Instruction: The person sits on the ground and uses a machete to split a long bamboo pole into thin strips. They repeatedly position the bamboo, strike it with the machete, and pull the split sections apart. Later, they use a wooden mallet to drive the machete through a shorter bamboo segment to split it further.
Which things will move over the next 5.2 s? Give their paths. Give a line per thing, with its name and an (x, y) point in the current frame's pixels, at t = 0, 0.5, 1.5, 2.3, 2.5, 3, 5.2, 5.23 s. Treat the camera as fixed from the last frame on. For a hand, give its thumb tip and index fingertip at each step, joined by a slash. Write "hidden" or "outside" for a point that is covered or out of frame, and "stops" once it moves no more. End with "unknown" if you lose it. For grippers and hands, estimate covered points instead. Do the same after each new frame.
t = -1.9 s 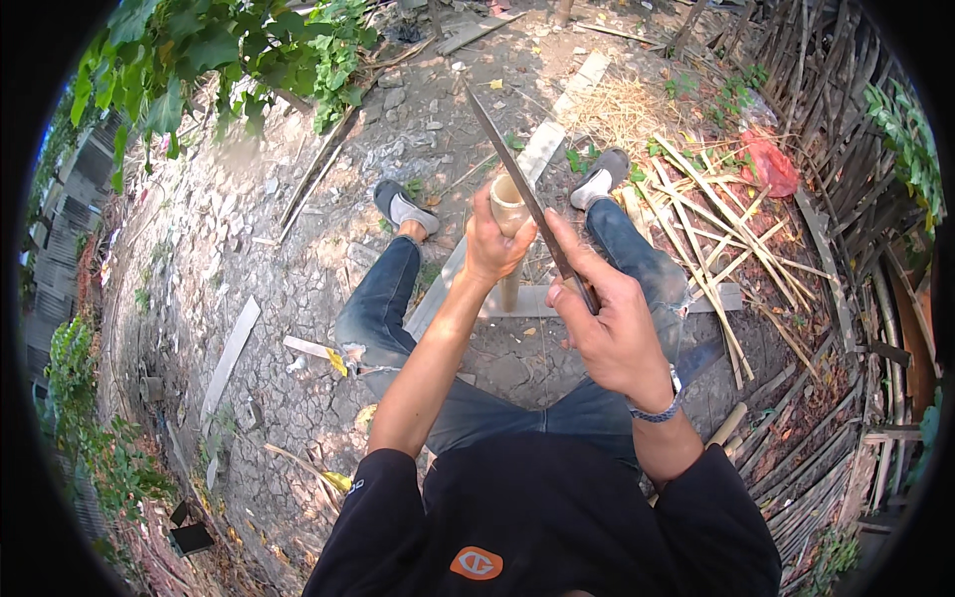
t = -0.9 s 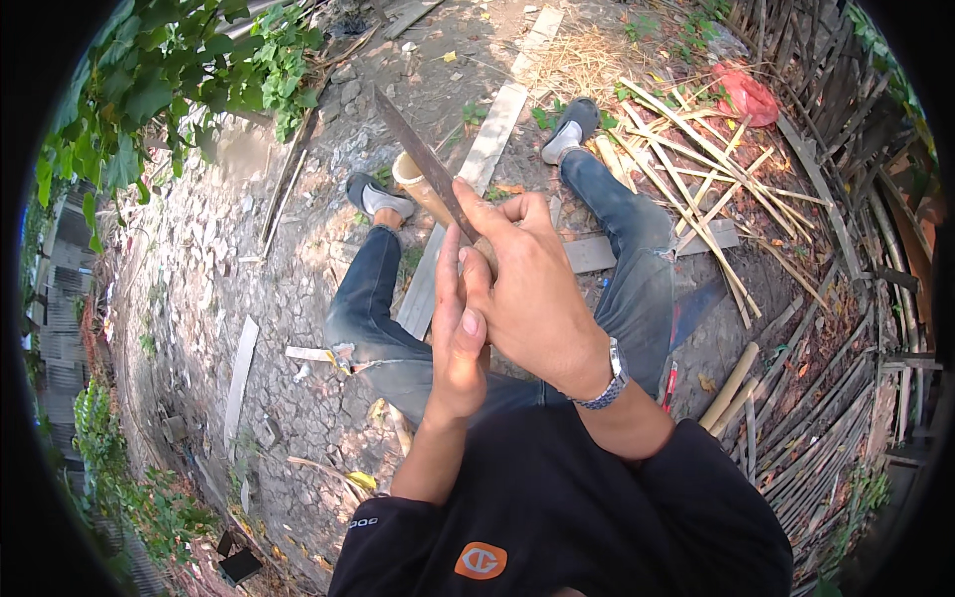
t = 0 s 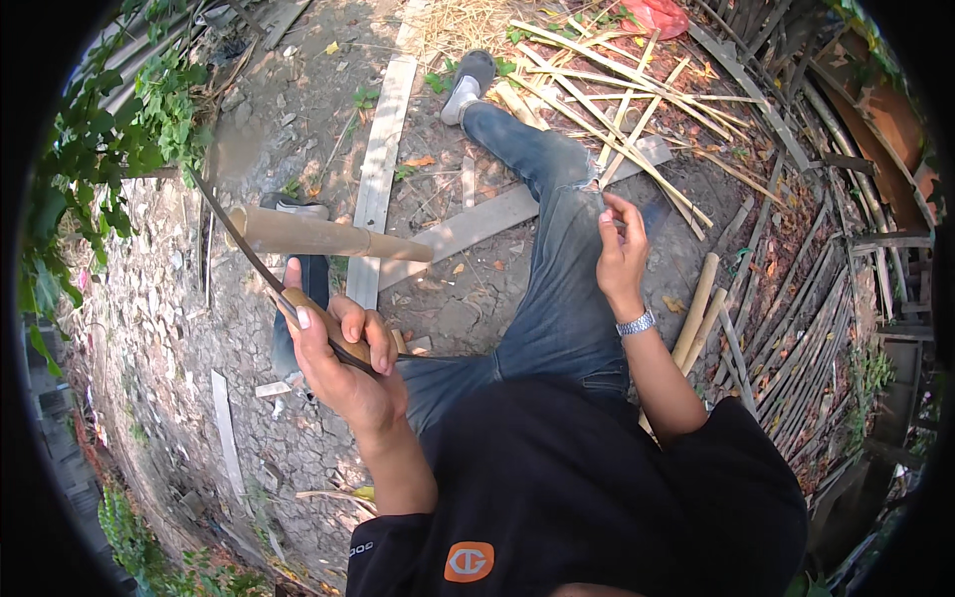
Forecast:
machete with wooden handle: (278, 287) (272, 270) (312, 258) (330, 242) (355, 222) (355, 217) (316, 238) (316, 239)
hollow bamboo segment: (340, 240) (341, 221) (313, 244) (325, 258) (340, 243) (351, 242) (310, 228) (310, 229)
thick bamboo club: (521, 107) (544, 151) outside (532, 1) (417, 59) (385, 97) outside outside
left hand: (297, 310)/(299, 262) (296, 322)/(303, 265) (358, 310)/(353, 252) (405, 303)/(383, 249) (429, 305)/(409, 247) (432, 321)/(414, 259) (344, 290)/(352, 242) (342, 290)/(351, 243)
right hand: (607, 220)/(608, 202) (574, 224)/(594, 208) (631, 115)/(637, 81) (502, 140)/(514, 80) (369, 152)/(382, 99) (344, 172)/(348, 145) outside outside

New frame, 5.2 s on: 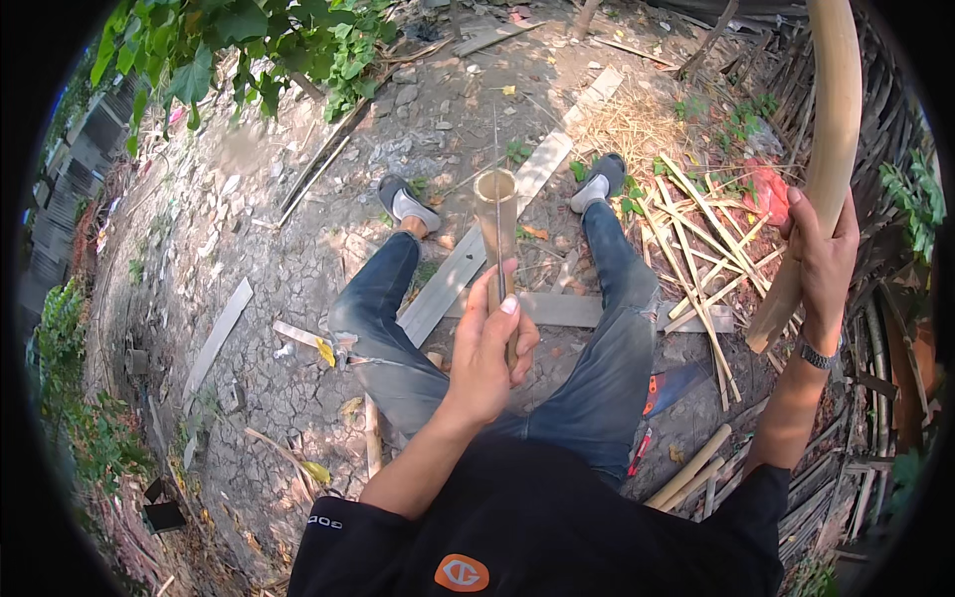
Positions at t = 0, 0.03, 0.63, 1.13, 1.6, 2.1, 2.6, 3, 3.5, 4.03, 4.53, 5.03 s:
machete with wooden handle: (500, 246) (499, 247) (477, 225) (434, 175) (460, 160) (467, 161) (508, 167) (498, 189) (487, 194) (471, 210) (478, 200) (474, 209)
hollow bamboo segment: (500, 236) (499, 237) (489, 225) (480, 237) (504, 222) (495, 221) (524, 211) (515, 212) (505, 208) (492, 216) stops
thick bamboo club: (828, 172) (844, 169) (888, 260) (827, 199) (670, 250) (786, 237) (890, 260) (867, 230) (676, 234) (625, 280) (817, 271) (877, 208)
left hand: (508, 297)/(515, 266) (507, 296)/(514, 267) (478, 268)/(498, 246) (392, 208)/(380, 216) (429, 186)/(397, 189) (444, 194)/(414, 194) (482, 199)/(456, 193) (481, 217)/(453, 215) (463, 215)/(441, 210) (463, 233)/(444, 230) (467, 223)/(442, 219) (462, 231)/(435, 236)
right hand: (799, 191)/(805, 186) (812, 190)/(818, 187) (879, 235)/(881, 201) (797, 274)/(810, 231) (713, 333)/(715, 290) (773, 288)/(778, 256) (907, 249)/(904, 233) (850, 258)/(849, 237) (696, 312)/(698, 291) (659, 328)/(663, 313) (790, 255)/(795, 245) (932, 224)/(927, 211)

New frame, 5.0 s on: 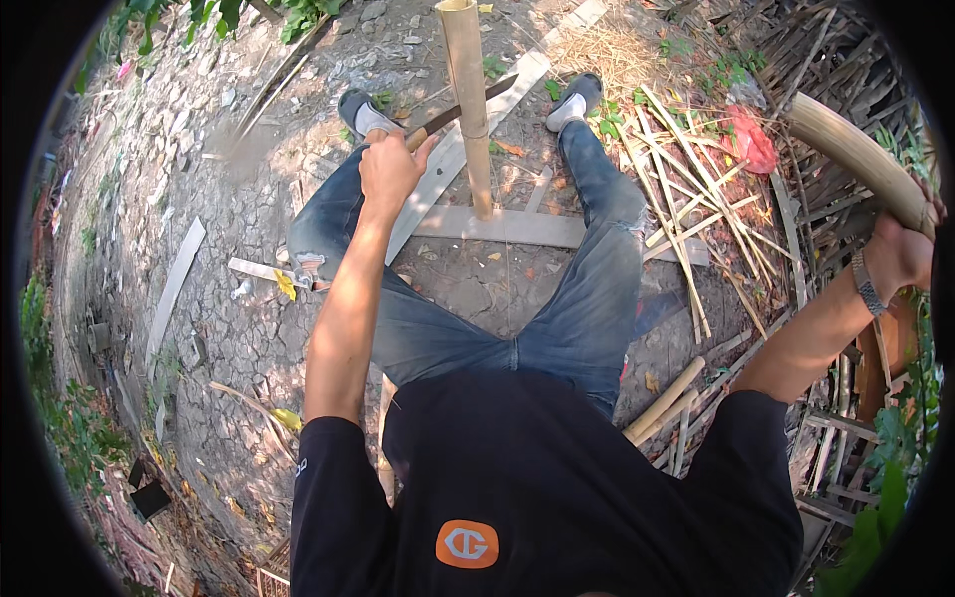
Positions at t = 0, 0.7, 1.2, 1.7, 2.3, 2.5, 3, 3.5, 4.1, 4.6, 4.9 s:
machete with wooden handle: (449, 116) (416, 101) (477, 140) (487, 141) (518, 133) (489, 141) (457, 143) (462, 150) (497, 193) (426, 155) (429, 156)
hollow bamboo segment: (473, 119) (434, 79) (501, 122) (512, 121) (551, 124) (527, 131) (482, 124) (492, 131) (565, 165) (432, 133) (435, 133)
thick bamboo club: (880, 172) (872, 222) (854, 227) (799, 176) (869, 259) (861, 303) (847, 259) (833, 210) (880, 268) (838, 217) (811, 270)
left hand: (436, 139)/(404, 146) (393, 141)/(375, 145) (440, 168)/(424, 158) (443, 164)/(429, 158) (479, 146)/(468, 143) (450, 146)/(437, 145) (415, 164)/(398, 159) (426, 162)/(413, 169) (477, 197)/(468, 193) (410, 201)/(390, 217) (411, 198)/(395, 211)

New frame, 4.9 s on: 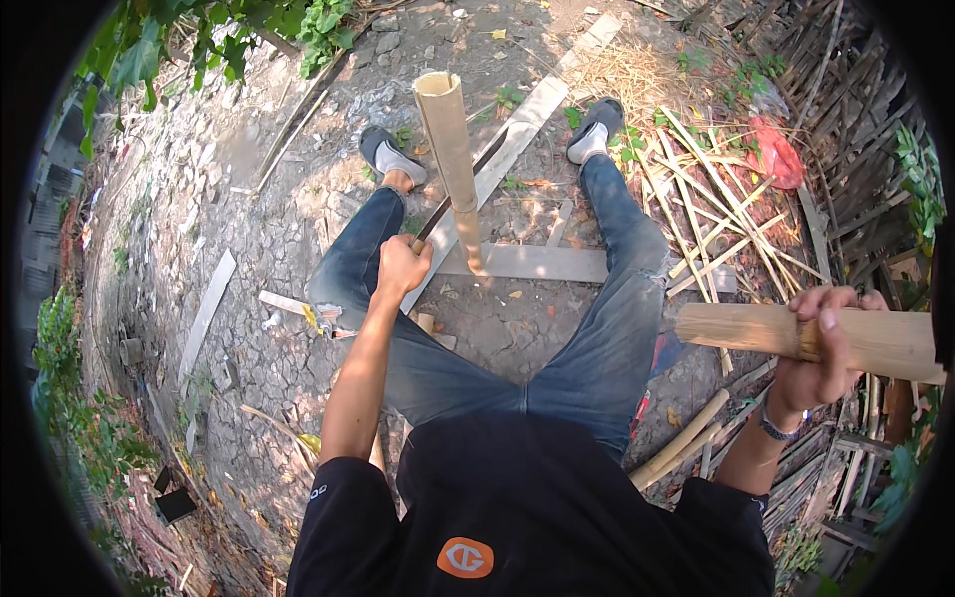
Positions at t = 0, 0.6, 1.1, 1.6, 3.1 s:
machete with wooden handle: (451, 200) (473, 209) (462, 217) (441, 228) (483, 241)
hollow bamboo segment: (457, 176) (492, 168) (466, 173) (423, 177) (497, 319)
thick bamboo club: (828, 337) (823, 285) (823, 246) (801, 194) (760, 261)
left hand: (434, 242)/(419, 254) (456, 244)/(445, 248) (444, 255)/(432, 256) (424, 261)/(417, 264) (470, 276)/(448, 283)
right hand: (805, 319)/(834, 285) (756, 285)/(769, 257) (762, 239)/(771, 221) (757, 202)/(763, 185) (745, 328)/(760, 315)

